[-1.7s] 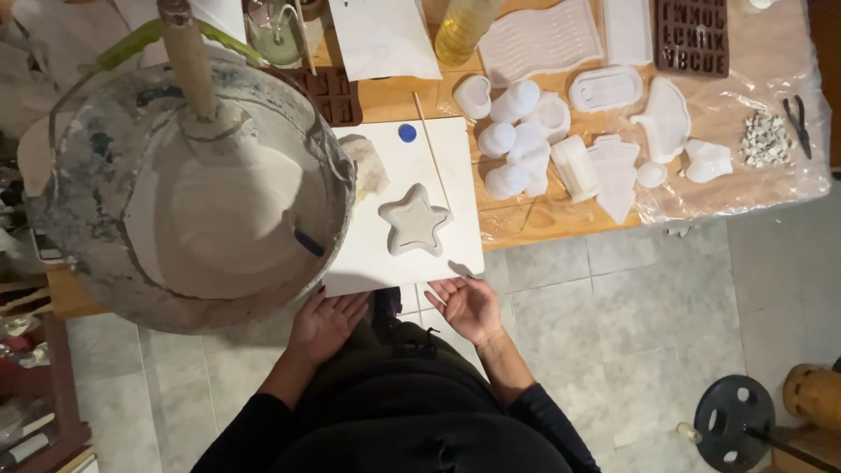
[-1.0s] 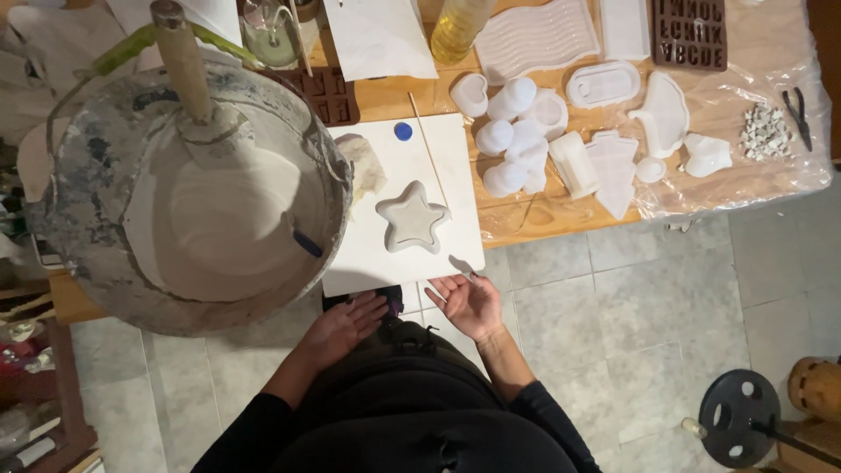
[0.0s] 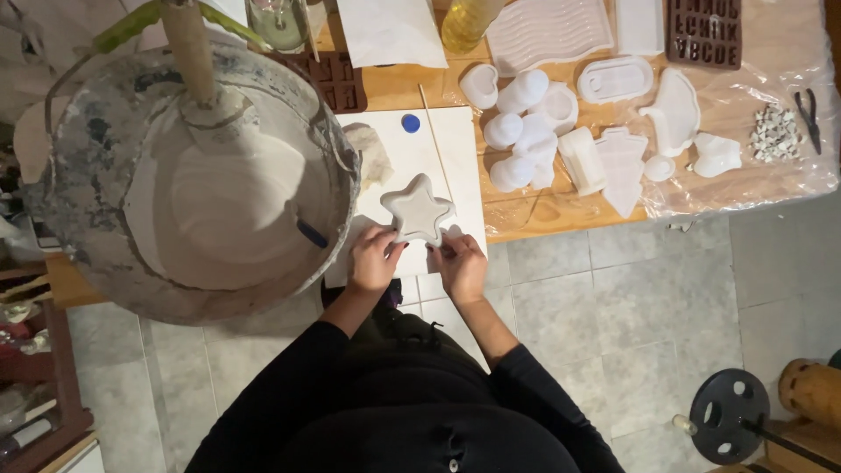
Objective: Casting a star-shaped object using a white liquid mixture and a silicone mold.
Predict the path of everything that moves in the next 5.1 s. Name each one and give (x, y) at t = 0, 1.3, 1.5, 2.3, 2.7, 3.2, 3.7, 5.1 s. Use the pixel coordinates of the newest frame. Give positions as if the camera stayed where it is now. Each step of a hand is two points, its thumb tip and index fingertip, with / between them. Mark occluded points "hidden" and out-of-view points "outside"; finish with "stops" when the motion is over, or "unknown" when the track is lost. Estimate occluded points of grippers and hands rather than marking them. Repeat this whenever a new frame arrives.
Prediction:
spoon with dark blue handle: (300, 222) (300, 222) (300, 222) (247, 214) (223, 211) (184, 197) (365, 180) (435, 228)
left hand: (403, 246)/(395, 232) (380, 266)/(368, 252) (319, 289)/(310, 277) (124, 264)/(125, 222) (126, 264)/(121, 222) (127, 265)/(124, 223) (30, 286)/(14, 260) (76, 343)/(57, 324)
right hand: (432, 249)/(443, 235) (448, 243)/(456, 230) (401, 222)/(397, 217) (283, 183)/(287, 175) (251, 211)/(263, 205) (259, 210)/(251, 203) (440, 201)/(429, 192) (460, 256)/(457, 241)

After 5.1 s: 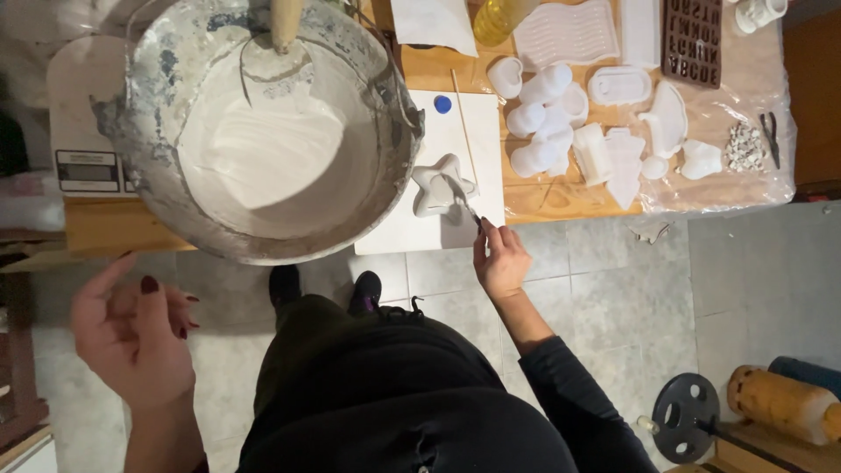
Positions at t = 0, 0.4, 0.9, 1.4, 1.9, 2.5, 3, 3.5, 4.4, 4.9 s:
spoon with dark blue handle: (467, 205) (480, 204) (513, 197) (410, 186) (311, 175) (285, 152) (284, 148) (280, 171) (285, 157) (288, 148)
left hand: (150, 285)/(132, 264) (142, 275)/(128, 257) (133, 240)/(112, 212) (169, 224)/(165, 187) (164, 225)/(162, 190) (113, 220)/(113, 188) (130, 234)/(125, 202) (119, 227)/(113, 196) (121, 218)/(118, 187) (123, 217)/(120, 189)
right hand: (484, 233)/(483, 219) (497, 229)/(497, 223) (539, 229)/(525, 226) (338, 145)/(344, 141) (326, 177)/(329, 170) (326, 151)/(325, 141) (312, 137)/(307, 131) (294, 171)/(294, 165) (319, 163)/(313, 157) (306, 157)/(303, 155)

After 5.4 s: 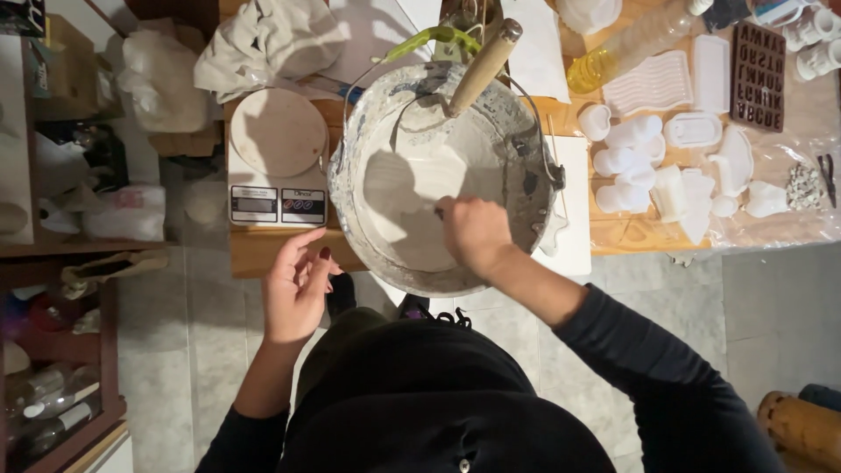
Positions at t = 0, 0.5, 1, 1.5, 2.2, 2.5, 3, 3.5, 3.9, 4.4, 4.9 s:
spoon with dark blue handle: (439, 210) (425, 238) (432, 224) (429, 198) (414, 187) (447, 230) (467, 209) (467, 171) (435, 233) (458, 203) (627, 207)
left hand: (329, 256)/(324, 231) (330, 254)/(325, 230) (329, 256)/(324, 231) (330, 257)/(325, 231) (333, 256)/(331, 230) (324, 255)/(320, 230) (325, 256)/(322, 231) (326, 258)/(323, 234) (325, 258)/(323, 233) (325, 266)/(328, 256) (413, 324)/(409, 319)
right hand: (453, 227)/(445, 225) (441, 238)/(430, 229) (449, 241)/(436, 233) (455, 214)/(439, 201) (449, 209)/(430, 188) (469, 223)/(464, 217) (480, 229)/(482, 224) (490, 193)/(479, 178) (475, 231)/(468, 231) (520, 217)/(501, 204) (694, 237)/(679, 221)

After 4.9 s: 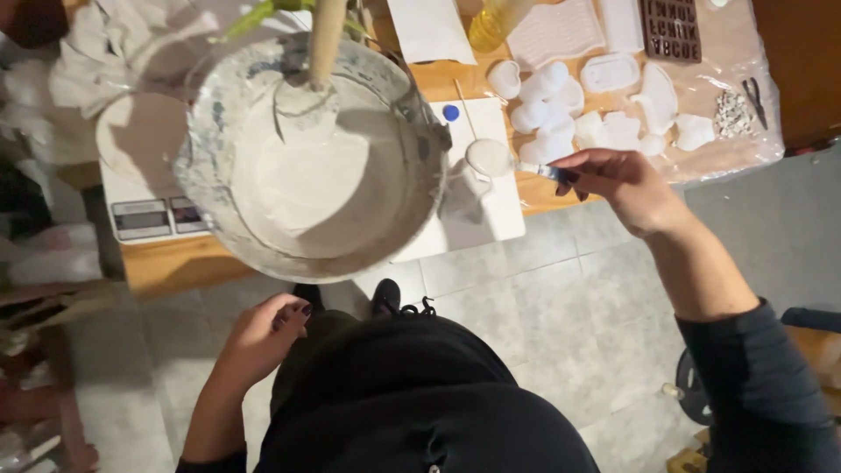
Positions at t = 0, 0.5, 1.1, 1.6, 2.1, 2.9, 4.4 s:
spoon with dark blue handle: (523, 166) (499, 202) (498, 208) (516, 173) (337, 183) (365, 202) (365, 202)
left hand: (304, 313)/(306, 308) (349, 333)/(348, 326) (352, 333)/(350, 321) (313, 315)/(315, 306) (312, 299)/(311, 302) (356, 263)/(375, 261) (443, 225)/(435, 213)
right hand: (571, 183)/(555, 169) (530, 228)/(520, 209) (523, 233)/(516, 216) (537, 208)/(536, 188) (361, 204)/(355, 182) (546, 232)/(517, 233) (467, 227)/(477, 213)

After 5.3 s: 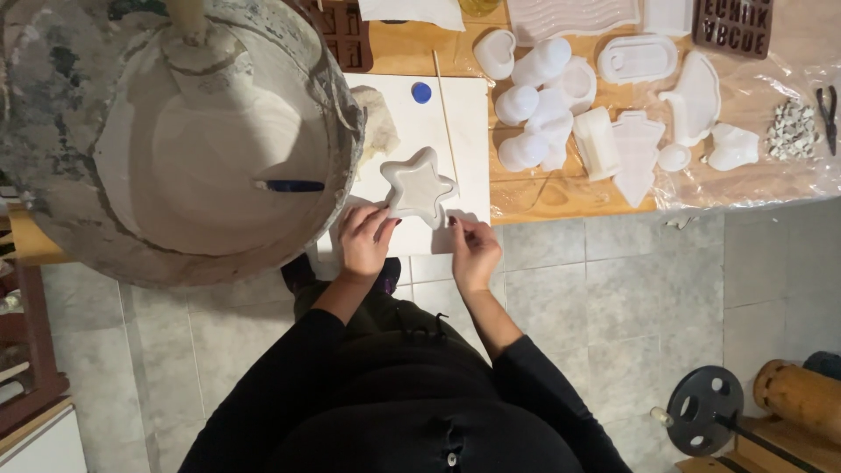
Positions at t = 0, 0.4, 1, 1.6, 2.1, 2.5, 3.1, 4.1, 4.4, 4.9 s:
crumpled off-white rag: (376, 124) (376, 124) (376, 124) (376, 124) (354, 118) (374, 108) stops
left hand: (395, 219)/(388, 209) (396, 221)/(389, 211) (413, 240)/(410, 222) (404, 221)/(391, 178) (370, 191)/(352, 155) (365, 189)/(367, 166) (378, 208)/(387, 168) (380, 208)/(382, 166) (379, 214)/(377, 170) (378, 218)/(381, 184)
right hand: (450, 223)/(455, 226) (429, 278)/(442, 238) (476, 223)/(508, 186) (455, 199)/(476, 162) (364, 128)/(349, 117) (438, 156)/(433, 128) (449, 205)/(445, 178) (445, 200)/(441, 171) (445, 195)/(430, 167) (459, 209)/(444, 178)

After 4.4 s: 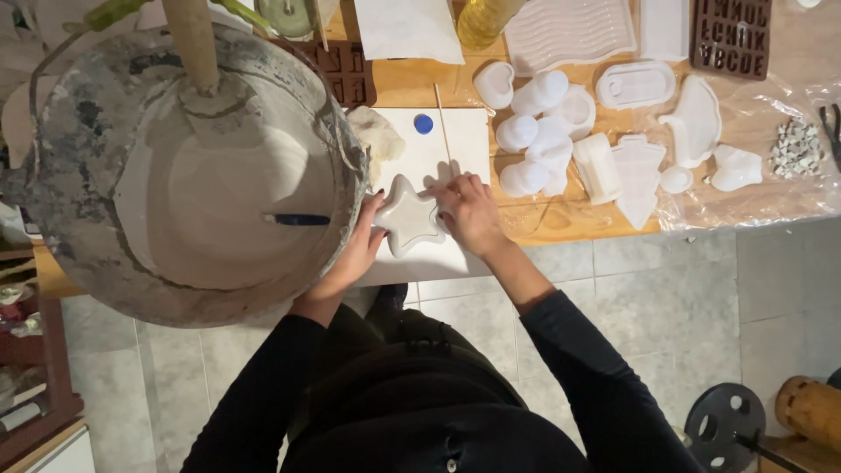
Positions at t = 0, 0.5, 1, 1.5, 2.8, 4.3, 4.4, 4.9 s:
right hand: (449, 214)/(433, 188) (463, 228)/(447, 198) (458, 228)/(446, 189) (453, 222)/(439, 193) (458, 223)/(447, 195) (456, 235)/(454, 212) (460, 232)/(460, 206) (459, 227)/(448, 200)

